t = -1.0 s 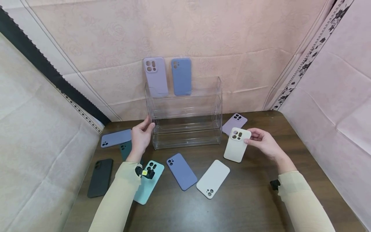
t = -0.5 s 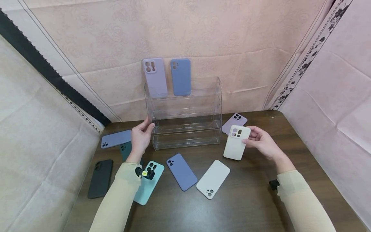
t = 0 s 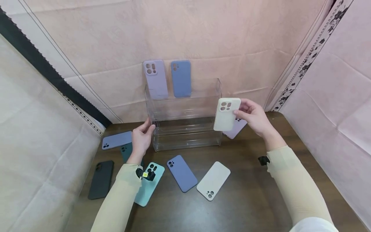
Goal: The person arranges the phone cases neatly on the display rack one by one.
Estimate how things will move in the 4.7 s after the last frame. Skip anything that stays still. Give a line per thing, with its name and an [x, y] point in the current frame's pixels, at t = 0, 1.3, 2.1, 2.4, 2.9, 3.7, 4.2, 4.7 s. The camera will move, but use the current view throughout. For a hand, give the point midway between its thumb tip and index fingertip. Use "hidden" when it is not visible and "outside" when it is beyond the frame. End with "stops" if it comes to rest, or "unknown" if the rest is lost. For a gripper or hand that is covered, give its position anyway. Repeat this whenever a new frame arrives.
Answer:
cream phone case: [227, 115] [208, 66] [208, 76] stops
right hand: [232, 107] [215, 54] [214, 64] [212, 65] [217, 69] [232, 114] [228, 132] [234, 133]

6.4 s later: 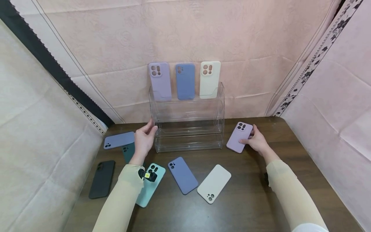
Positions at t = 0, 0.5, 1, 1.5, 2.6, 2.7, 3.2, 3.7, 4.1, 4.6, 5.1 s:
lilac phone case: [239, 137] [242, 136] [246, 120] [205, 111] [168, 95] [167, 97] [165, 98] [160, 100] stops
right hand: [246, 132] [247, 131] [248, 121] [208, 110] [173, 93] [171, 94] [169, 94] [165, 97] [165, 99] [165, 100] [167, 102]

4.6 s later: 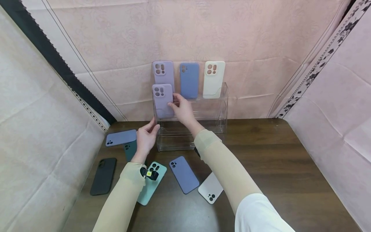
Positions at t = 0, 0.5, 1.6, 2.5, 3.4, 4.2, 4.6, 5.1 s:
right hand: [168, 98] [170, 100] [178, 102] [189, 139] [210, 176] [214, 184] stops

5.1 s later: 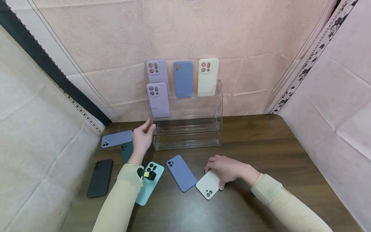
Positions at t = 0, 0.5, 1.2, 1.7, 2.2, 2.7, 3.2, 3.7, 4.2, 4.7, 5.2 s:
white phone case: [212, 182] [213, 181] [219, 176] [209, 154] [201, 135] [196, 117] [192, 103] [187, 97] [183, 96] [182, 96] [181, 98]
right hand: [212, 181] [215, 180] [217, 171] [212, 153] [205, 134] [200, 117] [195, 103] [190, 96] [187, 95] [186, 95] [185, 98]

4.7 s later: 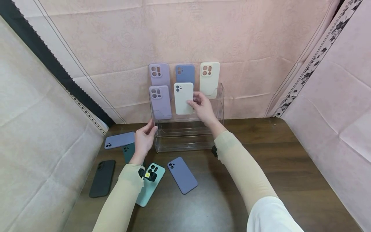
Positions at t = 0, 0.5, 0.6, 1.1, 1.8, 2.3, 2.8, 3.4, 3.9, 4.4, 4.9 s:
left hand: [153, 122] [153, 122] [154, 122] [153, 122] [153, 122] [153, 122] [153, 122] [153, 122] [152, 127] [172, 157] [176, 164]
right hand: [187, 98] [187, 100] [187, 101] [188, 102] [189, 102] [196, 101] [221, 108] [222, 121] stops

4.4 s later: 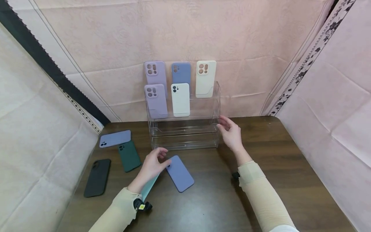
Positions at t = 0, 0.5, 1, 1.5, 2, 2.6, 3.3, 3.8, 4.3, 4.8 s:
periwinkle blue phone case: [180, 174] [180, 174] [180, 173] [180, 173] [183, 172] [183, 165] [192, 124] [198, 110] [202, 98] [204, 100]
left hand: [168, 156] [173, 162] [173, 163] [173, 163] [177, 159] [181, 151] [189, 112] [197, 97] [200, 85] [204, 88]

